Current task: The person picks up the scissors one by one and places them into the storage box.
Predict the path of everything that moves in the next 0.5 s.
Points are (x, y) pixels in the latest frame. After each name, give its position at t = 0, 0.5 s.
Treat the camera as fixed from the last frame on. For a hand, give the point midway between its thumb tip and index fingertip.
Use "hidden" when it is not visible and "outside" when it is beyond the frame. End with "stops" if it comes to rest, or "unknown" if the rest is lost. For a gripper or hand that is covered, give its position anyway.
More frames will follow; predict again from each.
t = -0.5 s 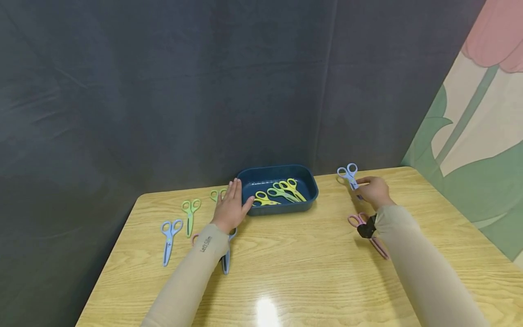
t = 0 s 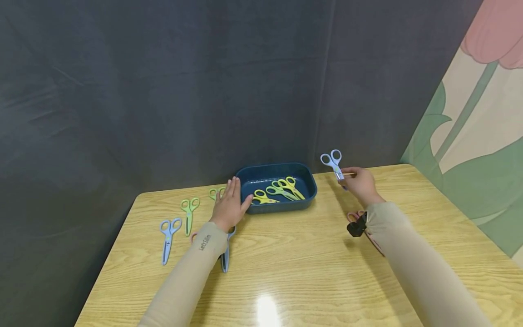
light blue scissors: (337, 170) (314, 167)
right hand: (346, 177) (326, 173)

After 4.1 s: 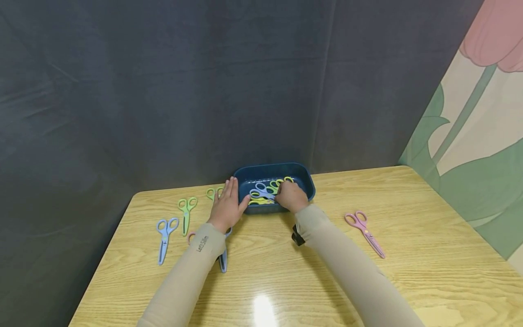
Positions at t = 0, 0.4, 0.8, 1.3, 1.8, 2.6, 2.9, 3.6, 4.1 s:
pink scissors: (364, 231) (364, 231) (364, 231) (364, 231) (364, 231) hidden hidden hidden (355, 216)
right hand: (283, 199) (283, 198) (284, 196) (281, 190) (296, 191) (328, 193) (341, 197) (358, 212) (360, 217)

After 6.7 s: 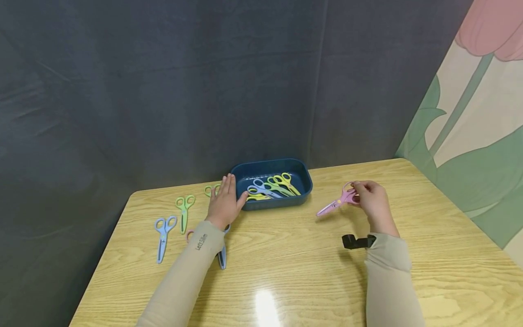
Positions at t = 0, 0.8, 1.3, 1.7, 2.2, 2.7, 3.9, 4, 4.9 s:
pink scissors: (340, 203) (321, 190) (308, 185) (294, 178) (275, 178) (263, 179) (258, 183) stops
right hand: (360, 184) (347, 179) (333, 177) (317, 170) (295, 170) (284, 171) (279, 177) (279, 177) (272, 176)

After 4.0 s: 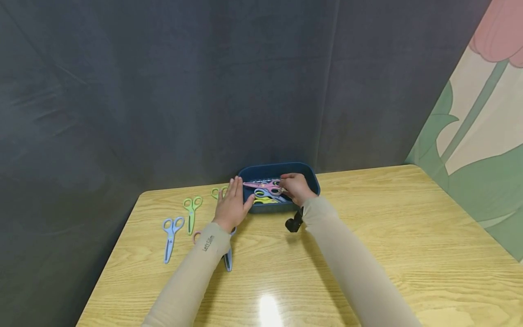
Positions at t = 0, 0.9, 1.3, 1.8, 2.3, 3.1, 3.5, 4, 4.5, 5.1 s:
right hand: (286, 181) (280, 180) (287, 179) (302, 182) (308, 184) unknown

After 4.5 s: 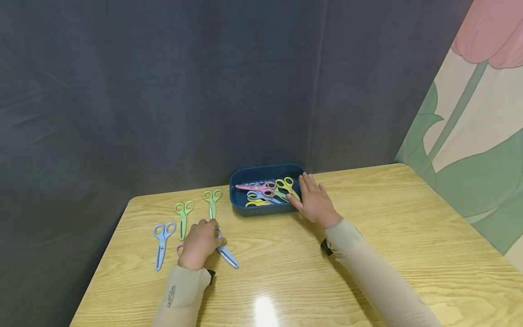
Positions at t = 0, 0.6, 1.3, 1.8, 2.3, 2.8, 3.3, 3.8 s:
light blue scissors: (222, 249) (222, 249) (223, 248) (224, 247) (225, 245) (224, 243) (228, 230) (229, 214)
left hand: (227, 235) (226, 233) (226, 232) (229, 229) (228, 226) (224, 224) (222, 213) (217, 205)

